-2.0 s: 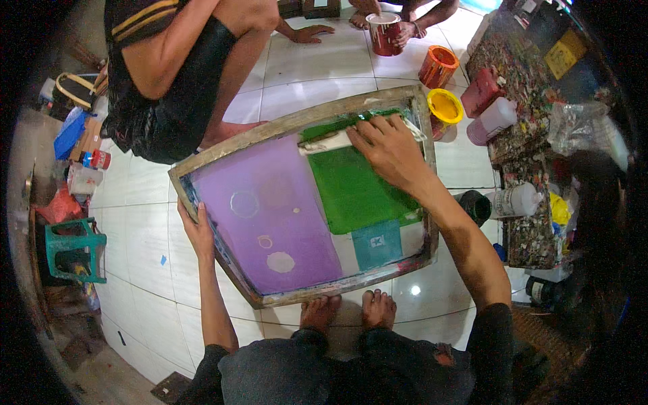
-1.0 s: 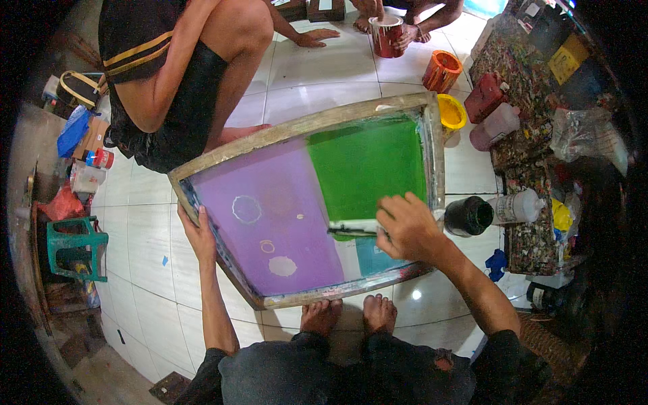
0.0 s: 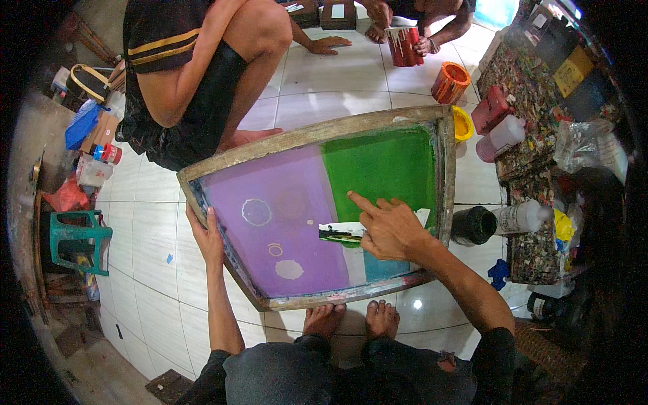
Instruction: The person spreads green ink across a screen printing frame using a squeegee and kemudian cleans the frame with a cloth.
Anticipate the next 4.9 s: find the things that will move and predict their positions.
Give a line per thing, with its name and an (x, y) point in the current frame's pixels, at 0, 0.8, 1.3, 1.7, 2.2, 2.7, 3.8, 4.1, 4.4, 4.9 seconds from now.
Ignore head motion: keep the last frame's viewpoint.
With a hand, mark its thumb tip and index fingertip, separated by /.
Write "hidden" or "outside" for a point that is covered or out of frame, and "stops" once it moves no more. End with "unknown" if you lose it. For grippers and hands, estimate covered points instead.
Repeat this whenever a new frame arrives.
wooden screen printing frame: (324, 211) (324, 210) (321, 207) (320, 207) (319, 206) (319, 206) (332, 217) (333, 239) (339, 238) (338, 240)
white ink-stained squeegee: (373, 229) (387, 217) (425, 229) (382, 178) (384, 177) (387, 236) (472, 269) (409, 230) (388, 213) (384, 273)
left hand: (210, 208)/(192, 196) (209, 209)/(192, 197) (206, 210)/(189, 200) (209, 209)/(192, 198) (208, 209)/(191, 198) (209, 208)/(194, 197) (209, 240)/(221, 237) (233, 259)/(245, 262) (237, 261)/(250, 269) (235, 262)/(248, 271)
right hand: (370, 237)/(375, 224) (393, 220)/(398, 205) (432, 239)/(440, 230) (394, 193)/(388, 175) (384, 189)/(376, 174) (389, 247)/(382, 232) (478, 263)/(465, 265) (422, 244)/(418, 233) (391, 222)/(384, 210) (386, 284)/(378, 270)

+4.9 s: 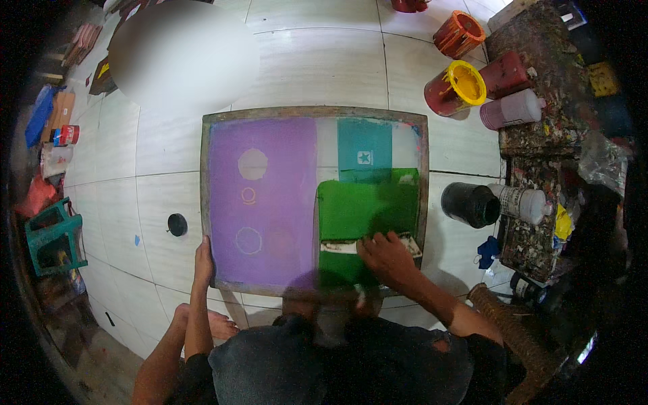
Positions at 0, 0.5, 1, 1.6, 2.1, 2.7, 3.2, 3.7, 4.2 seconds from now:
wooden screen printing frame: (315, 199) (311, 195) (308, 190) (306, 190) (307, 190) (307, 190) (308, 191) (307, 191) (316, 189)
white ink-stained squeegee: (369, 246) (415, 263) (510, 246) (491, 233) (484, 224) (490, 211) (484, 249) (481, 221) (407, 244)
left hand: (203, 236)/(219, 242) (203, 234)/(217, 237) (199, 230)/(215, 228) (196, 231)/(212, 228) (198, 231)/(215, 228) (198, 231)/(213, 228) (198, 231)/(213, 228) (199, 232)/(215, 229) (206, 225)/(223, 228)
right hand: (370, 258)/(362, 243) (423, 264)/(418, 258) (500, 251)/(507, 241) (487, 253)/(500, 235) (480, 243)/(490, 224) (496, 214)/(493, 216) (476, 261)/(476, 262) (478, 244)/(485, 230) (425, 259)/(422, 243)

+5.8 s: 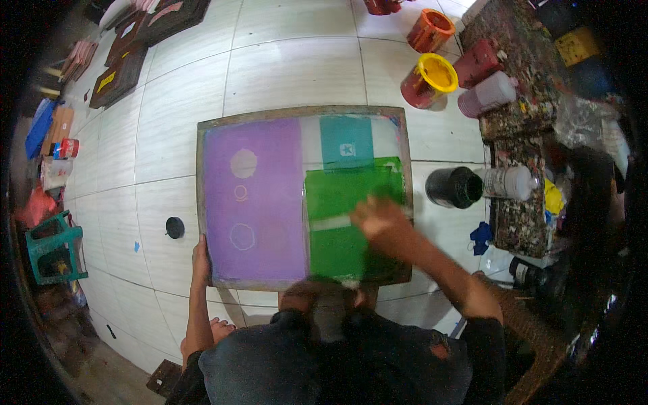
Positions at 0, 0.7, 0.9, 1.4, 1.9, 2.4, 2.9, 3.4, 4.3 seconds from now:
wooden screen printing frame: (304, 196) (303, 199) (306, 195) (306, 202) (305, 197) (303, 194) (305, 194) (305, 193) (307, 156)
white ink-stained squeegee: (356, 218) (367, 286) (359, 257) (359, 179) (368, 281) (475, 208) (494, 222) (447, 236) (497, 235)
left hand: (200, 235)/(216, 240) (198, 233)/(214, 239) (201, 233)/(216, 237) (200, 238)/(216, 244) (200, 235)/(214, 239) (201, 233)/(215, 238) (201, 235)/(216, 237) (255, 289)/(236, 266) (163, 244)/(118, 222)
right hand: (365, 231)/(360, 221) (370, 295)/(362, 282) (372, 271)/(364, 255) (362, 188)/(359, 182) (374, 288)/(371, 276) (480, 225)/(487, 206) (490, 233)/(491, 227) (453, 244)/(454, 251) (496, 248)/(491, 242)

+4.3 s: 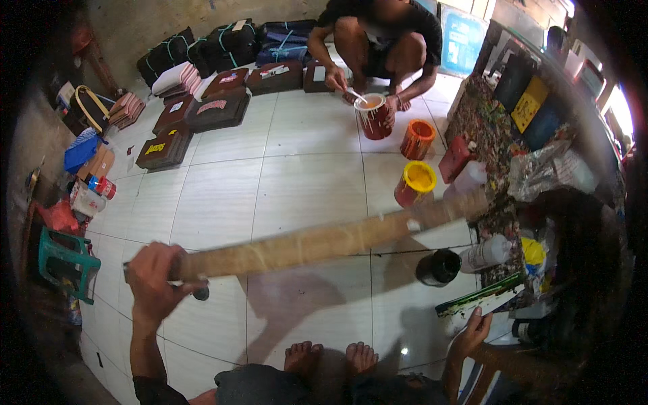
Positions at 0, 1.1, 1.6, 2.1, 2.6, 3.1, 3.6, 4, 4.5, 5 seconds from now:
wooden screen printing frame: (314, 243) (309, 263) stops
white ink-stained squeegee: (482, 300) (361, 295) (361, 297) (355, 257) (347, 204) (387, 184) (479, 252) (464, 271) (431, 328) (473, 250)
left hand: (206, 284)/(178, 257) (254, 194)/(238, 202) (259, 192)/(241, 206) (257, 195)/(240, 203) (259, 198)/(239, 209) (257, 196)/(240, 203) (251, 193)/(237, 203) stops
right hand: (481, 311)/(478, 308) (367, 306)/(363, 293) (367, 315)/(360, 296) (362, 267)/(356, 253) (355, 214)/(349, 199) (408, 207)/(399, 185) (484, 251)/(480, 251) (470, 266)/(467, 270) (439, 326)/(438, 335) (479, 246)/(475, 251)

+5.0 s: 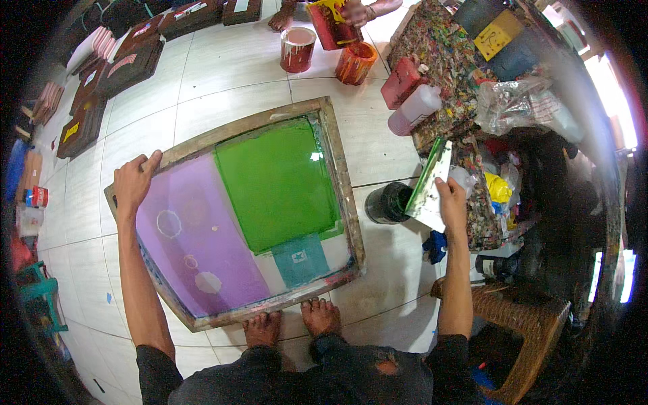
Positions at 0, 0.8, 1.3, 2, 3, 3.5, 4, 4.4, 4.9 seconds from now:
white ink-stained squeegee: (430, 183) (437, 222) (417, 235) (301, 239) (285, 199) (265, 144) (297, 221) (303, 234) (266, 133)
right hand: (437, 180)/(432, 185) (431, 241)/(434, 227) (425, 252)/(429, 236) (309, 252)/(296, 236) (292, 207)/(281, 193) (269, 151)/(255, 135) (309, 227)/(292, 214) (307, 243)/(296, 228) (279, 149)/(267, 138)

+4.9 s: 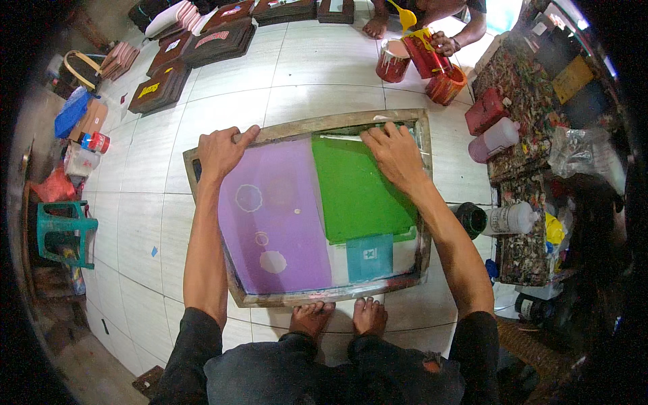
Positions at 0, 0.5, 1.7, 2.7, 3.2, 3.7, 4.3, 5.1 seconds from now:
wooden screen printing frame: (316, 207) (313, 206) (338, 227) (324, 227) (326, 228) (332, 226) stops
white ink-stained squeegee: (366, 133) (374, 137) (473, 246) (472, 225) (490, 221) (429, 274) (390, 211) (371, 315)
left hand: (258, 129)/(238, 144) (257, 134)/(232, 146) (201, 271)/(167, 237) (260, 297)/(254, 288) (265, 301)/(261, 292) (278, 308)/(272, 296) stops
right hand: (375, 150)/(366, 138) (391, 148)/(378, 129) (483, 244)/(479, 245) (472, 244)/(475, 228) (504, 215)/(498, 223) (436, 277)/(439, 277) (390, 217)/(380, 206) (368, 326)/(363, 313)

